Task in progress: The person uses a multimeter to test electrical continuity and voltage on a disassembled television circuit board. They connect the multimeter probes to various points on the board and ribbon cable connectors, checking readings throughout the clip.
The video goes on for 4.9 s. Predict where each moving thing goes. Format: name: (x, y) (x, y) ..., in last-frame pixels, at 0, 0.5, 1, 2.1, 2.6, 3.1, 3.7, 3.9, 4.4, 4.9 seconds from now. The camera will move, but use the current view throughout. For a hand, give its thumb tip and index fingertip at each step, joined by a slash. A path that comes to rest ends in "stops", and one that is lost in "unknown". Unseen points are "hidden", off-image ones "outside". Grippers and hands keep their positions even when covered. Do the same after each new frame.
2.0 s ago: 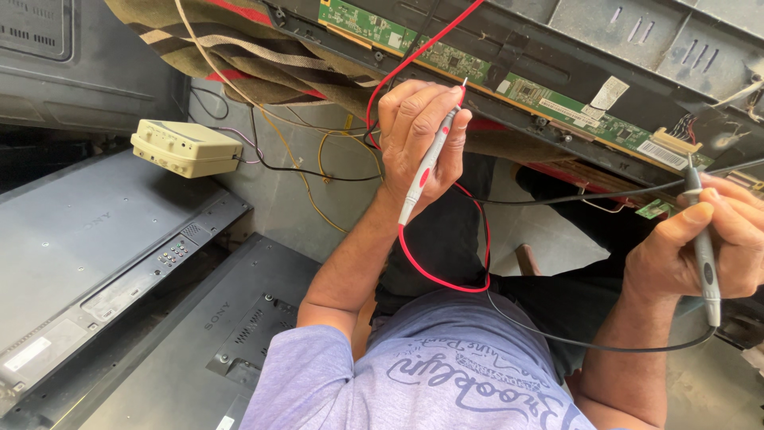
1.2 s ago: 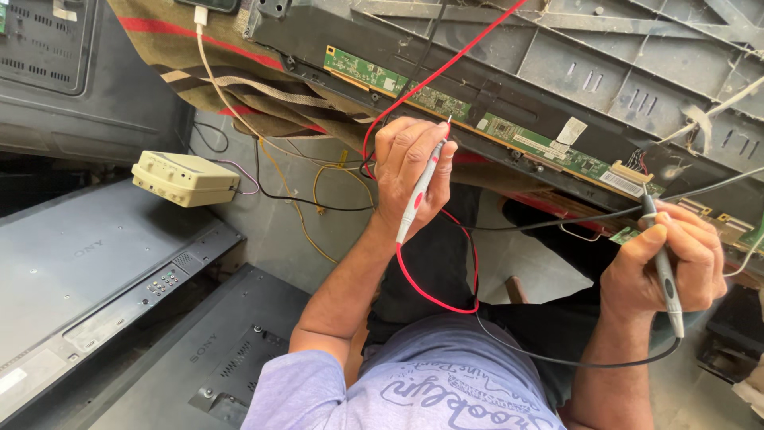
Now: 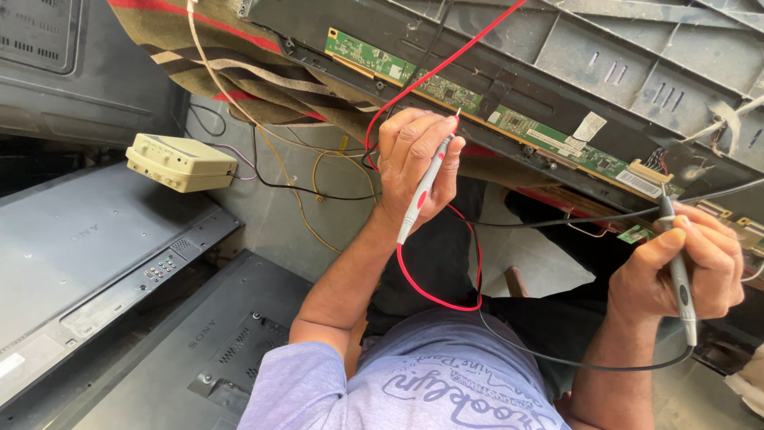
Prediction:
left hand: (462, 136)/(450, 118) (464, 136)/(455, 119) (465, 134)/(455, 119) (472, 147)/(462, 129) (475, 141)/(464, 124) (476, 140)/(466, 122) (474, 130)/(467, 115) (474, 128)/(467, 113) (475, 131)/(467, 115) (474, 140)/(462, 120)

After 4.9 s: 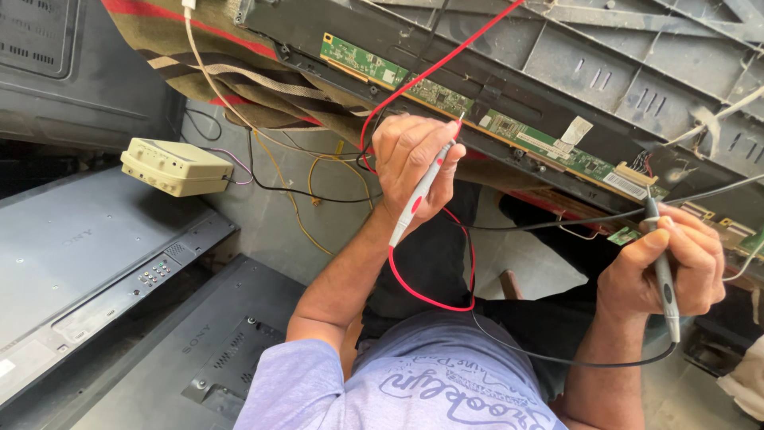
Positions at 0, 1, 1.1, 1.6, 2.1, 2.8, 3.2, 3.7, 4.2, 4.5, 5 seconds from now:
red-and-grey multimeter probe: (423, 186) (428, 184) (428, 182) (429, 180) (426, 182) (410, 193) (393, 190) (371, 179) (418, 200) (422, 206) (459, 221)
left hand: (465, 144)/(453, 125) (467, 142)/(457, 122) (467, 141)/(457, 121) (469, 137)/(457, 119) (467, 141)/(454, 120) (449, 149)/(437, 131) (421, 142)/(406, 125) (398, 139)/(382, 116) (440, 183)/(440, 126) (444, 188)/(445, 132) (488, 204)/(496, 155)

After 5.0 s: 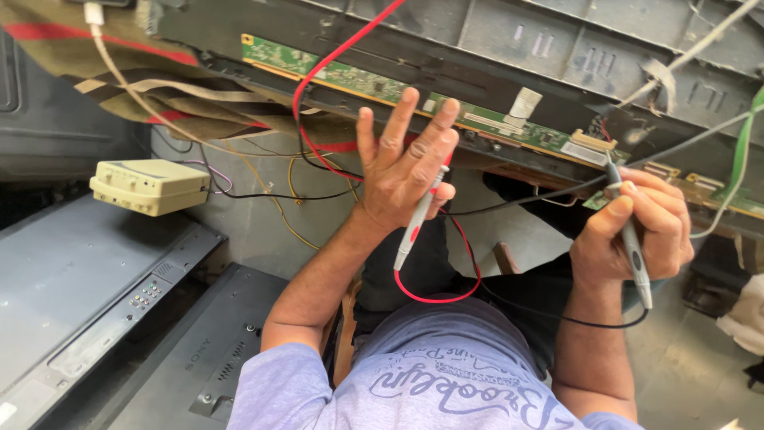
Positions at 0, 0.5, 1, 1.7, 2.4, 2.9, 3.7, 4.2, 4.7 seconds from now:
red-and-grey multimeter probe: (423, 207) (418, 212) (487, 230) (481, 235) (488, 233) (488, 231) (488, 233) stops
left hand: (449, 185)/(451, 133) (446, 189)/(447, 131) (524, 217)/(541, 161) (517, 223)/(532, 171) (523, 219)/(535, 165) (524, 215)/(532, 164) (524, 216)/(533, 164) (521, 220)/(529, 170) (521, 220)/(531, 171)
right hand: (622, 188)/(628, 193) (614, 188)/(624, 192) (606, 187)/(615, 190) (609, 187)/(618, 190) stops

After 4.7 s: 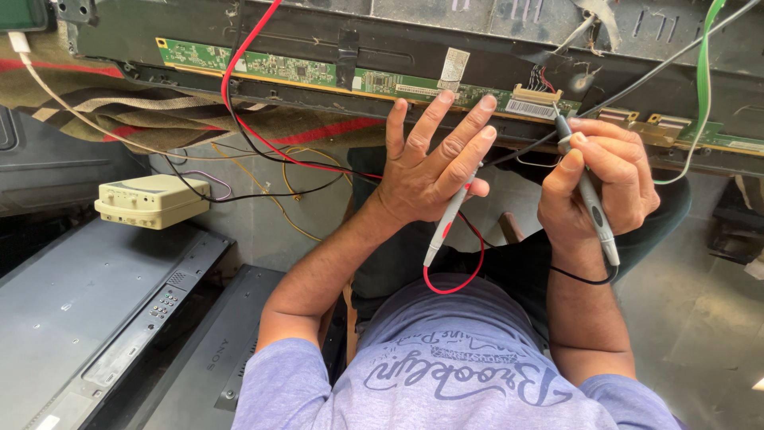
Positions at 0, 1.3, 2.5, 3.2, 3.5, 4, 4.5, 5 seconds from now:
red-and-grey multimeter probe: (454, 207) (435, 209) (413, 150) (419, 150) (418, 149) (415, 148) (410, 149) (405, 158)
left hand: (488, 184)/(491, 131) (470, 180)/(467, 130) (470, 119)/(461, 89) (476, 121)/(469, 91) (477, 120)/(469, 89) (475, 120)/(464, 88) (470, 121)/(461, 91) (464, 126)/(456, 99)

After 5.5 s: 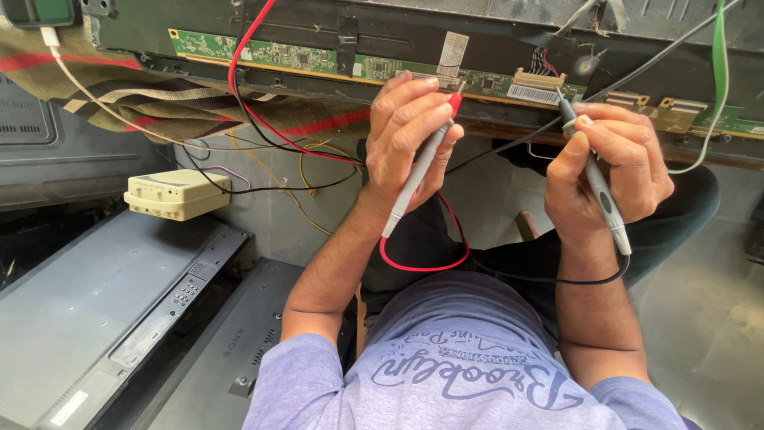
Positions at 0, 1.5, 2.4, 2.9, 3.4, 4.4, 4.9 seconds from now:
red-and-grey multimeter probe: (421, 166) (451, 120) (459, 140) (482, 176) (492, 198) (584, 174) (587, 173)
black-and-grey multimeter probe: (596, 179) (591, 143) (586, 154) (514, 208) (502, 235) (487, 151) (484, 151)
left hand: (464, 125)/(446, 107) (482, 80)/(473, 67) (495, 100)/(489, 89) (538, 148)/(525, 95) (557, 199)/(541, 115) (529, 129)/(529, 98) (523, 127)/(525, 99)
right hand: (574, 124)/(585, 123) (575, 90)/(583, 98) (570, 100)/(576, 106) (503, 170)/(529, 152) (513, 156)/(532, 145) (557, 125)/(580, 129) (566, 121)/(586, 131)

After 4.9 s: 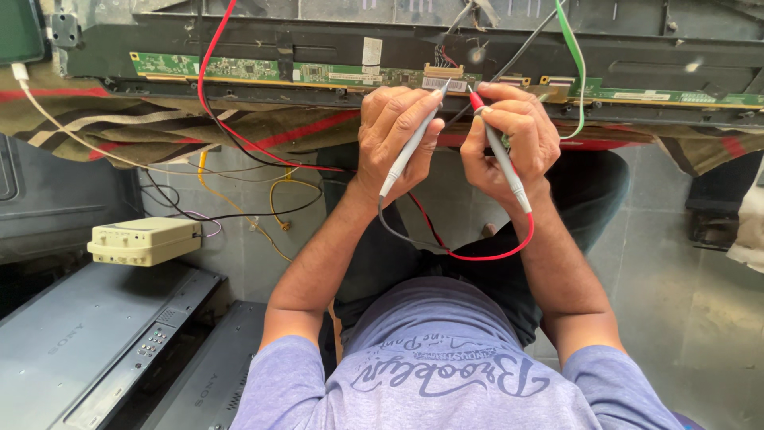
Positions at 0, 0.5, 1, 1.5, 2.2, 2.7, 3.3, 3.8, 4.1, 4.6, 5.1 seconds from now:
red-and-grey multimeter probe: (499, 150) (502, 145) (500, 145) (499, 137) stops
black-and-grey multimeter probe: (413, 141) (414, 139) (413, 138) (415, 131) (420, 126) (417, 129) (416, 131) (415, 129) stops
left hand: (442, 118)/(436, 93) (441, 117)/(438, 92) (442, 113)/(439, 90) (442, 106)/(439, 85) stops
right hand: (476, 111)/(489, 114) (476, 108)/(489, 111) (475, 107)/(486, 109) (476, 99)/(487, 105) stops

